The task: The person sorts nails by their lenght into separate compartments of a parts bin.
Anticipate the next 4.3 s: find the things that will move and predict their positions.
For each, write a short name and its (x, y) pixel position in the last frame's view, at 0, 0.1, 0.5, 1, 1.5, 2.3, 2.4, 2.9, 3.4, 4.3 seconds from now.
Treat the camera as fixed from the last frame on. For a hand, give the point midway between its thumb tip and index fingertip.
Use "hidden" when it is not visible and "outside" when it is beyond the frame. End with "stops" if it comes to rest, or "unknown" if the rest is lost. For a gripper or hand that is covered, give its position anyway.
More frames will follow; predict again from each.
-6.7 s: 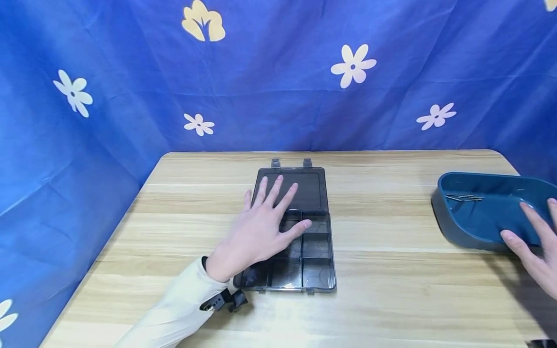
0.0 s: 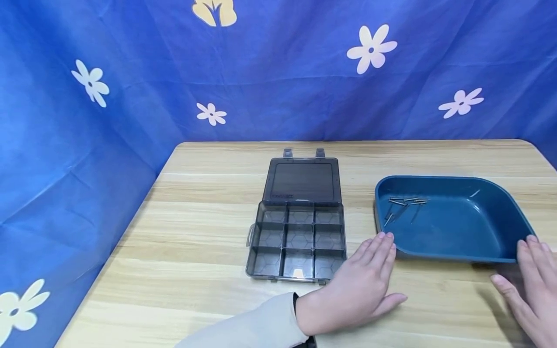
teal plastic tray: (453, 218) (451, 221) (449, 228) (450, 231) stops
long steel nail: (415, 213) (415, 213) (415, 213) (415, 213) (415, 213) (421, 223) (421, 224) (423, 227) (423, 235) (406, 224)
left hand: (387, 272) (384, 274) (381, 282) (379, 287) (353, 248) (272, 212) stops
right hand: (498, 254) (497, 257) (497, 268) (499, 270) (482, 250) (404, 231) (404, 230) (408, 230) (420, 239) (402, 227)

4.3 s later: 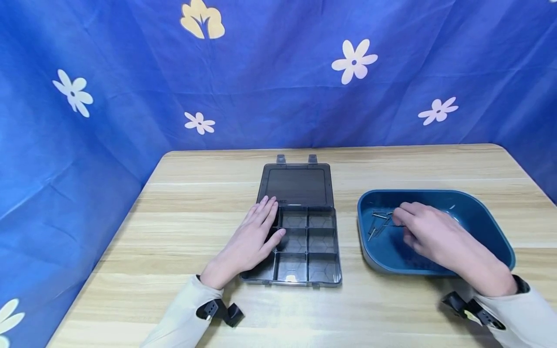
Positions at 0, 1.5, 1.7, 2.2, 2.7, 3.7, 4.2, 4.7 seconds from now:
long steel nail: (392, 226) hidden hidden (317, 272) (323, 270) stops
long steel nail: (383, 225) (383, 225) (383, 225) (383, 225) hidden hidden hidden (390, 236)
right hand: (389, 229) (306, 264) (305, 268) (307, 266) (342, 235) (378, 232) (376, 232) (384, 237)

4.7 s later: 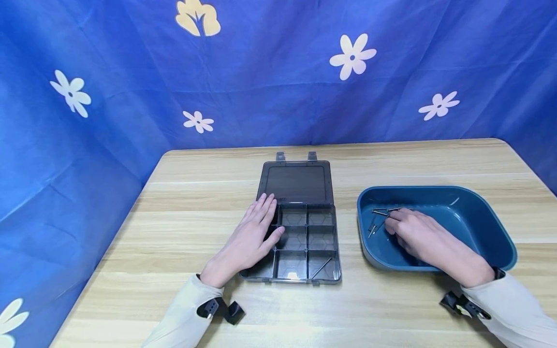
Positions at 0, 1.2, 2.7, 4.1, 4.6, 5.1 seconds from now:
long steel nail: (390, 234) (392, 234) (330, 245) (321, 267) stops
right hand: (384, 234) (385, 237) (318, 246) (354, 225) (372, 222) (376, 224)

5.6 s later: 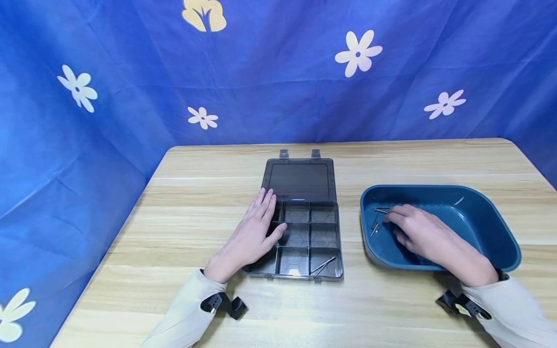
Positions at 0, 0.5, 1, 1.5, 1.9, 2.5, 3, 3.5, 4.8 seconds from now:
long steel nail: hidden hidden (390, 234) (390, 232) (392, 233) (393, 231) (388, 222) (385, 214) (327, 268)
right hand: (378, 226) (378, 226) (383, 230) (387, 233) (388, 234) (386, 234) (383, 226) (375, 217) (311, 251)

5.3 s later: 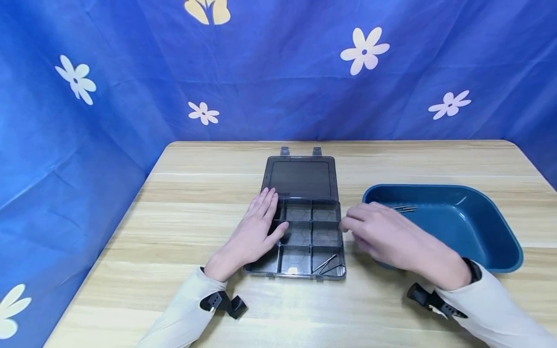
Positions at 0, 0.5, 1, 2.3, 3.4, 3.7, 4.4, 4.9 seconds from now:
long steel nail: hidden hidden hidden (382, 236) (383, 248) (396, 238) (395, 227) (385, 225)
right hand: (336, 233) (372, 213) (373, 216) (370, 227) (386, 237) (389, 240) (393, 225) (382, 223)

